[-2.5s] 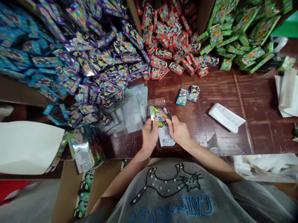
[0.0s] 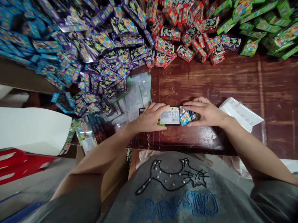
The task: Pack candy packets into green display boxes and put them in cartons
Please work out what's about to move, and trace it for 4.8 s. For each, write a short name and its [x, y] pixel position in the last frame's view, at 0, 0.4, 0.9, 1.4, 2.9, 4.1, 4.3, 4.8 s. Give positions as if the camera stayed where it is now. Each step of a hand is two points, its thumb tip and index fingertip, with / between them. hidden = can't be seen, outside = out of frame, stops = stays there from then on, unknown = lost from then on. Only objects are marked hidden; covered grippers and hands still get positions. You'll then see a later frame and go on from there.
green and black display pack: [164, 116] [163, 114] [163, 118] [162, 124] [175, 112] [172, 117] stops
blue candy box: [185, 116] [190, 107] [186, 117] [185, 125] hidden hidden hidden hidden
red candy box: hidden hidden hidden hidden hidden [205, 110] [201, 122] [205, 130]
green candy box: hidden hidden hidden hidden hidden [222, 122] [216, 129] [217, 135]
left hand: [164, 126]/[169, 106] [167, 125]/[166, 104] [167, 128]/[166, 107] [168, 131]/[167, 113] [176, 124]/[175, 104] [206, 105]/[207, 100] [198, 131]/[207, 109] [192, 136]/[200, 105]
right hand: [187, 126]/[181, 109] [188, 120]/[188, 100] [185, 129]/[190, 108] [183, 136]/[189, 120] [190, 125]/[202, 91] [232, 117]/[224, 110] [212, 136]/[219, 115] [205, 140]/[216, 116]

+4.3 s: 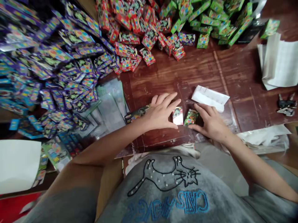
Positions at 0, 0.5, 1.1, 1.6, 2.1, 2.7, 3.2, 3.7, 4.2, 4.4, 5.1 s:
green and black display pack: [142, 113] [142, 113] [152, 123] [152, 123] [154, 121] [154, 119] [156, 122] [160, 130] [164, 125] [166, 124] [172, 122]
red candy box: [177, 116] [181, 122] [170, 118] [171, 119] hidden hidden hidden hidden hidden hidden hidden
green candy box: [191, 118] [192, 124] [179, 118] [180, 118] [174, 119] [176, 106] [174, 115] hidden hidden hidden hidden
left hand: [177, 125]/[180, 102] [173, 131]/[171, 100] [159, 132]/[157, 111] [160, 133]/[159, 112] [163, 132]/[162, 111] [164, 128]/[157, 107] [167, 129]/[159, 108] [163, 120]/[159, 106] [160, 112]/[161, 108] [162, 110]/[163, 109] [171, 108]/[171, 108]
right hand: [189, 126]/[191, 105] [185, 131]/[186, 107] [174, 126]/[168, 105] [175, 128]/[166, 109] [179, 125]/[169, 115] [180, 117]/[175, 102] [178, 125]/[168, 109] [171, 119]/[169, 109] [176, 118]/[177, 111] [179, 114]/[178, 112] [181, 109]/[181, 110]

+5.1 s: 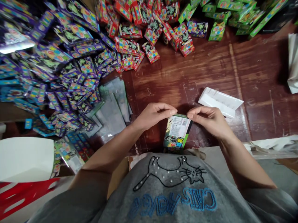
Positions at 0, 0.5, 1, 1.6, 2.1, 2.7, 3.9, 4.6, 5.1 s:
green and black display pack: [177, 133] [182, 130] [187, 128] [182, 124] [182, 124] [182, 124] [164, 144] [163, 139] [165, 143]
white sticker sheet: [221, 102] [214, 103] [206, 109] [204, 108] [202, 103] [201, 103] [206, 87] stops
left hand: [176, 114]/[175, 114] [181, 113]/[180, 112] [191, 112]/[189, 112] [196, 102]/[195, 96] [196, 87]/[195, 92] [197, 84]/[193, 92] [162, 128]/[155, 122] [153, 137]/[146, 125] [154, 132]/[155, 131]
right hand: [187, 116]/[187, 116] [209, 93]/[211, 90] [197, 99]/[196, 99] [196, 99]/[197, 100] [204, 90]/[204, 88] [203, 83]/[201, 69] [170, 126]/[169, 100] [165, 129]/[181, 107] [170, 135]/[173, 111]

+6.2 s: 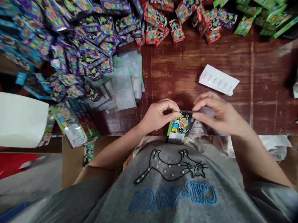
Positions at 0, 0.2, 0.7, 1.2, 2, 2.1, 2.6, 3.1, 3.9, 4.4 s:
green and black display pack: [180, 126] [179, 127] [95, 118] [76, 128] hidden hidden hidden hidden hidden hidden
stack of filled candy packs: [75, 123] [75, 123] [76, 121] [77, 120] [75, 136] [82, 130] outside [17, 125] [20, 114] [26, 108]
left hand: [182, 115]/[178, 114] [180, 114]/[178, 113] [55, 104]/[55, 104] unknown
right hand: [192, 116]/[193, 111] [186, 113]/[186, 111] [134, 103]/[125, 84] [94, 126]/[70, 129] [105, 126]/[68, 119] [106, 131]/[56, 103] [85, 124]/[40, 92] [110, 117]/[91, 91] [122, 112]/[113, 97] [125, 114]/[119, 100]

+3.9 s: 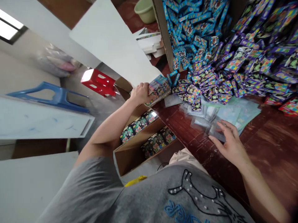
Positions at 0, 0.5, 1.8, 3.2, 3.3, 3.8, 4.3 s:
stack of filled candy packs: [158, 89] [161, 87] [162, 96] [159, 98] stops
green and black display pack: hidden hidden [233, 124] [269, 154] [280, 155] [287, 146] [260, 142]
left hand: [156, 98]/[149, 87] [158, 96]/[152, 83] [168, 101]/[156, 85] [267, 144]/[267, 158] [266, 148]/[262, 157] [269, 146]/[258, 141] [236, 136]/[229, 134]
right hand: [211, 137]/[215, 122] [211, 139]/[214, 126] [216, 149]/[217, 140] [265, 146]/[270, 139] [273, 152]/[273, 153] [294, 151]/[286, 144] [259, 124]/[268, 118]

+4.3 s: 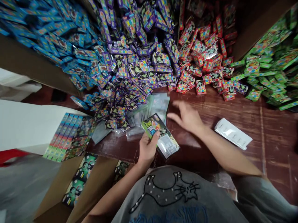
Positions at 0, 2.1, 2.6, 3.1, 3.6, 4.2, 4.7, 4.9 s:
red candy box: hidden [192, 111] [192, 111] [192, 111] [192, 111] [192, 111] [194, 112] [221, 139]
handful of blue candy boxes: hidden [114, 72] [177, 116] stops
blue candy box: hidden hidden hidden [173, 94] [197, 145] [200, 147] [203, 149] [203, 149]
purple candy box: hidden hidden hidden hidden [207, 136] [210, 135] [199, 140] hidden
purple candy box: hidden hidden hidden hidden [213, 155] [214, 164] stops
left hand: [160, 131]/[159, 130] [141, 101]/[130, 78] [182, 118]/[181, 112] [176, 99]/[178, 95] [193, 147]/[195, 132] [201, 160]/[202, 134] [199, 115]/[201, 94] [217, 142]/[227, 127]
right hand: [167, 113]/[174, 104] [206, 113]/[210, 93] [170, 87]/[170, 65] [179, 78]/[177, 71] [215, 141]/[214, 143] [222, 143]/[219, 141] [237, 109]/[239, 97] [248, 99]/[255, 89]

